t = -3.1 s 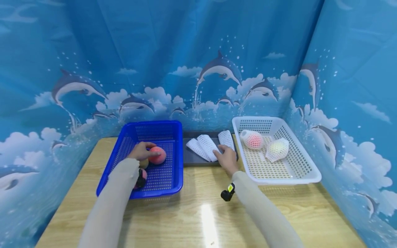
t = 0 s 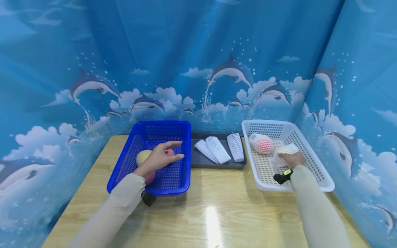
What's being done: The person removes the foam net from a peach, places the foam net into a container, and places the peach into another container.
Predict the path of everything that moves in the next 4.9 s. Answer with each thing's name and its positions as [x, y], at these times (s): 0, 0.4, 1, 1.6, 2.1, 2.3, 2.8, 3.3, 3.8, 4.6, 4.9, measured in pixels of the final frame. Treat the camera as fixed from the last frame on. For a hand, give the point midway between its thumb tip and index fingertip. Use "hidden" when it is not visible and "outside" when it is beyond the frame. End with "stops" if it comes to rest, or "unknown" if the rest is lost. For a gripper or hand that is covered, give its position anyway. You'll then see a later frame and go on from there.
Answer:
pale yellow peach: [284, 154] [284, 154] [284, 145] [274, 146] [263, 146] [254, 148] [235, 161] [225, 174] [223, 181] [220, 185] [219, 185]
white foam net: [283, 155] [283, 155] [282, 147] [274, 147] [261, 147] [252, 151] [234, 163] [223, 174] [221, 181] [219, 185] [218, 184]
left hand: [181, 149] [184, 154] [188, 158] [192, 162] [195, 163] [195, 163] [196, 165] [200, 168] [203, 175] [204, 182] [204, 182]
right hand: [288, 156] [285, 156] [283, 145] [274, 145] [264, 144] [257, 148] [241, 160] [231, 171] [228, 176] [226, 181] [225, 180]

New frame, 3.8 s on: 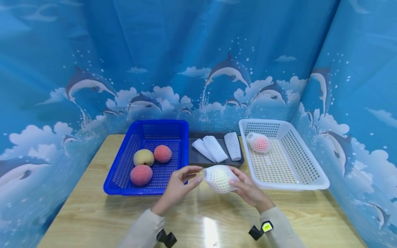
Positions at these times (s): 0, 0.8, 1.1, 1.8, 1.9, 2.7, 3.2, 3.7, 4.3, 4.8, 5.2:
pale yellow peach: [221, 179] [218, 183] [217, 183] [214, 183] [214, 183] [211, 185] [210, 185] [208, 184] [204, 181] [200, 178] [197, 177]
white foam net: [220, 179] [218, 183] [217, 182] [215, 182] [214, 182] [213, 184] [212, 184] [211, 183] [212, 181] [214, 179] [215, 179]
left hand: [201, 174] [202, 180] [202, 181] [203, 182] [203, 182] [203, 185] [204, 185] [202, 184] [198, 179] [198, 177] [196, 176]
right hand: [226, 175] [224, 179] [223, 179] [221, 179] [221, 179] [221, 181] [222, 182] [223, 180] [224, 179] [226, 177] [227, 177]

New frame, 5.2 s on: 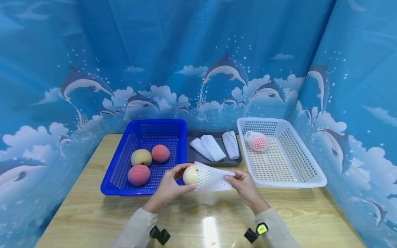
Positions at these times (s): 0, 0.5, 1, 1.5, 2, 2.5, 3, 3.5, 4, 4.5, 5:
pale yellow peach: [195, 176] [191, 175] [186, 173] [179, 170] [168, 168] [158, 164] [156, 163] [158, 165] [160, 166] stops
white foam net: [213, 178] [213, 177] [215, 176] [215, 169] [217, 160] [220, 153] [224, 145] [225, 144] [223, 143] [219, 144] [219, 143]
left hand: [194, 175] [191, 174] [186, 172] [177, 168] [168, 166] [157, 162] [156, 162] [157, 163] [159, 165] stops
right hand: [225, 176] [225, 174] [227, 173] [227, 170] [227, 165] [228, 159] [227, 154] [227, 153] [229, 150] [227, 152] [226, 153]

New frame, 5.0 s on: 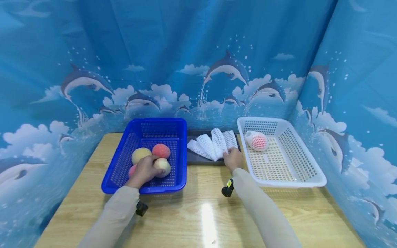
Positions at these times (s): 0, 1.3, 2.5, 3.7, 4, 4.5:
left hand: [161, 164] [161, 162] [160, 152] [192, 170] [195, 171] [200, 172]
right hand: [226, 152] [225, 142] [266, 127] [260, 142] [261, 144] [259, 145]

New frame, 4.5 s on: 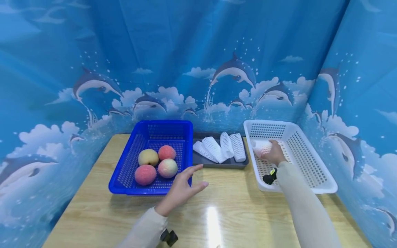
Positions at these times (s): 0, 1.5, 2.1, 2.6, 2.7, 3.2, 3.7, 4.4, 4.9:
pink and cream peach: [264, 149] [268, 142] [252, 157] [240, 170] [239, 172] [235, 176] [230, 179] [228, 179] [223, 180]
white foam net: [262, 148] [264, 141] [248, 156] [235, 170] [235, 171] [232, 176] [229, 178] [228, 179] [225, 180]
left hand: [205, 174] [213, 172] [214, 169] [215, 172] [215, 173] [215, 174] [213, 176] [214, 178] [213, 180]
right hand: [266, 149] [266, 140] [250, 153] [239, 167] [238, 168] [236, 171] [234, 180] [233, 180] [232, 184]

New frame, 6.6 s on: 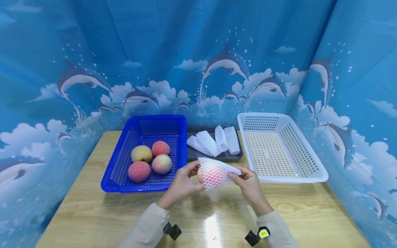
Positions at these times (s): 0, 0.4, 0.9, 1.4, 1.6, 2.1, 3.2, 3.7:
pink and cream peach: [211, 174] [208, 173] [203, 171] [199, 170] [197, 170] [189, 167] [169, 166] [152, 158]
white foam net: [216, 173] [217, 173] [219, 172] [219, 171] [220, 171] [219, 168] [218, 144] [222, 135]
left hand: [205, 174] [203, 173] [201, 171] [198, 169] [196, 168] [187, 165] [166, 162] [148, 155]
right hand: [229, 172] [230, 172] [231, 171] [232, 171] [233, 170] [231, 166] [228, 150] [228, 142]

